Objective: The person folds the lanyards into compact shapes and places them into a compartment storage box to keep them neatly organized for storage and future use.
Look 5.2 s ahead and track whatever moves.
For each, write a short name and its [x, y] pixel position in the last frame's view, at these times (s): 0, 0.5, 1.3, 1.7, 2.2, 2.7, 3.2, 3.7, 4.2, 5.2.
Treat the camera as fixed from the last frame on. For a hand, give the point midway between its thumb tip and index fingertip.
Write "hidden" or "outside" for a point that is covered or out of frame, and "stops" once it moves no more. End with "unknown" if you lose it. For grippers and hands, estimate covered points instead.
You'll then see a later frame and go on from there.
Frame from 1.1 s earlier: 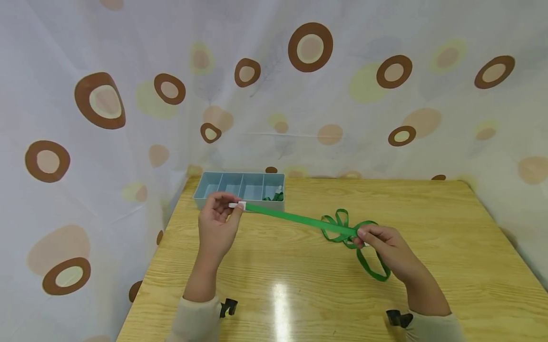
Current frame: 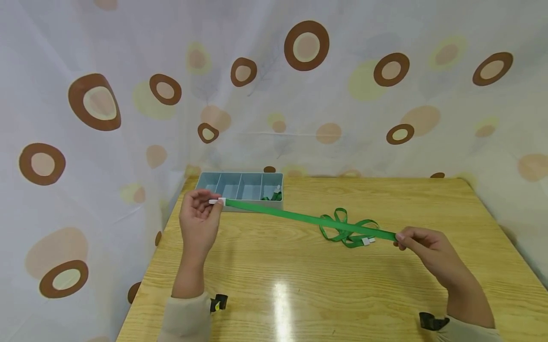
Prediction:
right hand: [400, 240] [406, 244] [408, 239] [409, 227] [410, 230] [405, 233] [398, 243] [398, 249] [398, 238] [402, 227]

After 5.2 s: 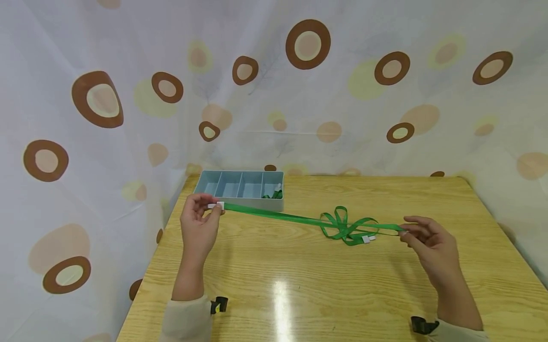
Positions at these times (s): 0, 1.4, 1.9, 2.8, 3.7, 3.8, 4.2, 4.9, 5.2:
green lanyard with white clip: [310, 221] [309, 228] [312, 225] [313, 229] [316, 229] [316, 228] [321, 225] [319, 237] [316, 248]
left hand: [225, 200] [233, 208] [234, 205] [234, 200] [238, 206] [239, 207] [242, 209] [251, 212] [270, 216]
right hand: [402, 225] [399, 235] [405, 230] [403, 243] [406, 237] [408, 236] [416, 233] [404, 231] [380, 228]

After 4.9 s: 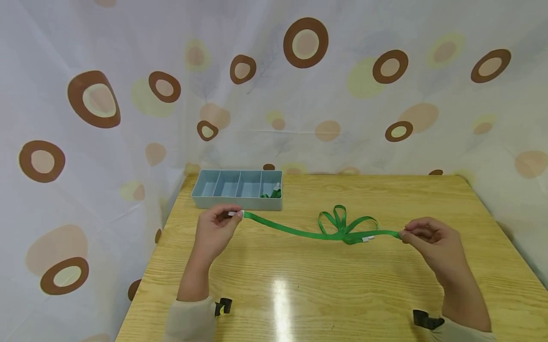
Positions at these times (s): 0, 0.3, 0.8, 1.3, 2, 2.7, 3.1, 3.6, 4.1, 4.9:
green lanyard with white clip: [318, 236] [315, 247] [305, 255] [302, 249] [298, 247] [301, 245] [304, 241] [301, 237] [294, 234] [294, 223]
left hand: [250, 212] [269, 215] [294, 220] [308, 225] [313, 230] [306, 220] [303, 219] [297, 216] [288, 213] [260, 209]
right hand: [402, 230] [379, 226] [340, 224] [320, 225] [316, 224] [319, 207] [311, 225] [305, 245] [306, 252] [343, 236]

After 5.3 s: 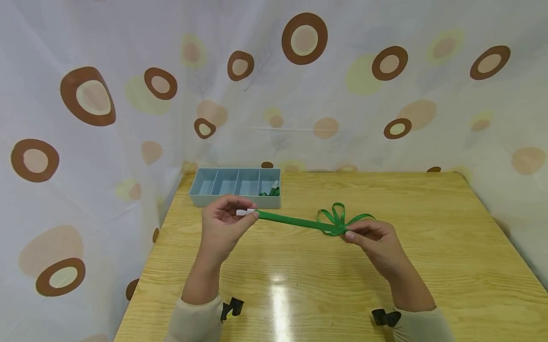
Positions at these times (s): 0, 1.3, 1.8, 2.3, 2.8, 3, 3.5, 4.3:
green lanyard with white clip: [297, 221] [303, 224] [306, 222] [305, 222] [303, 222] [301, 223] [294, 239] [288, 238]
left hand: [261, 209] [264, 211] [268, 211] [269, 213] [268, 213] [269, 212] [280, 218] [295, 226]
right hand: [350, 231] [357, 218] [359, 216] [359, 217] [356, 218] [353, 219] [328, 223] [303, 228]

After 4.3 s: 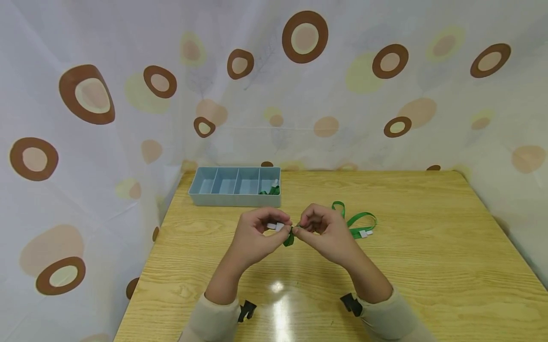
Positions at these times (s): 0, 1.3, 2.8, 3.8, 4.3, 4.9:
left hand: [295, 224] [296, 225] [286, 224] [283, 219] [282, 223] [282, 228]
right hand: [303, 227] [298, 227] [296, 231] [294, 250] [307, 238] [318, 239]

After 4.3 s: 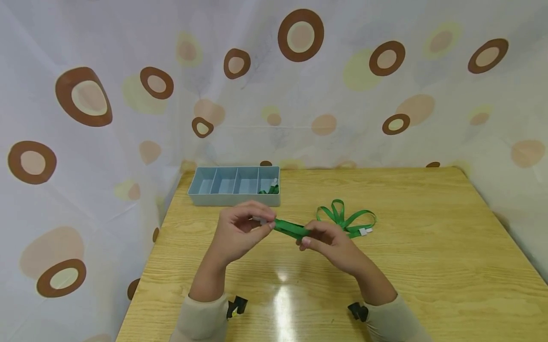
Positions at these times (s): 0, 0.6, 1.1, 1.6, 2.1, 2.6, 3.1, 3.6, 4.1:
green lanyard with white clip: [289, 228] [292, 233] [295, 233] [297, 235] [298, 237] [297, 233] [296, 231] [294, 232] [287, 225]
left hand: [280, 222] [281, 227] [281, 228] [283, 231] [287, 232] [288, 225] [286, 228] [284, 227] [274, 210]
right hand: [307, 236] [317, 237] [320, 233] [323, 234] [326, 235] [324, 234] [322, 233] [320, 235] [317, 236]

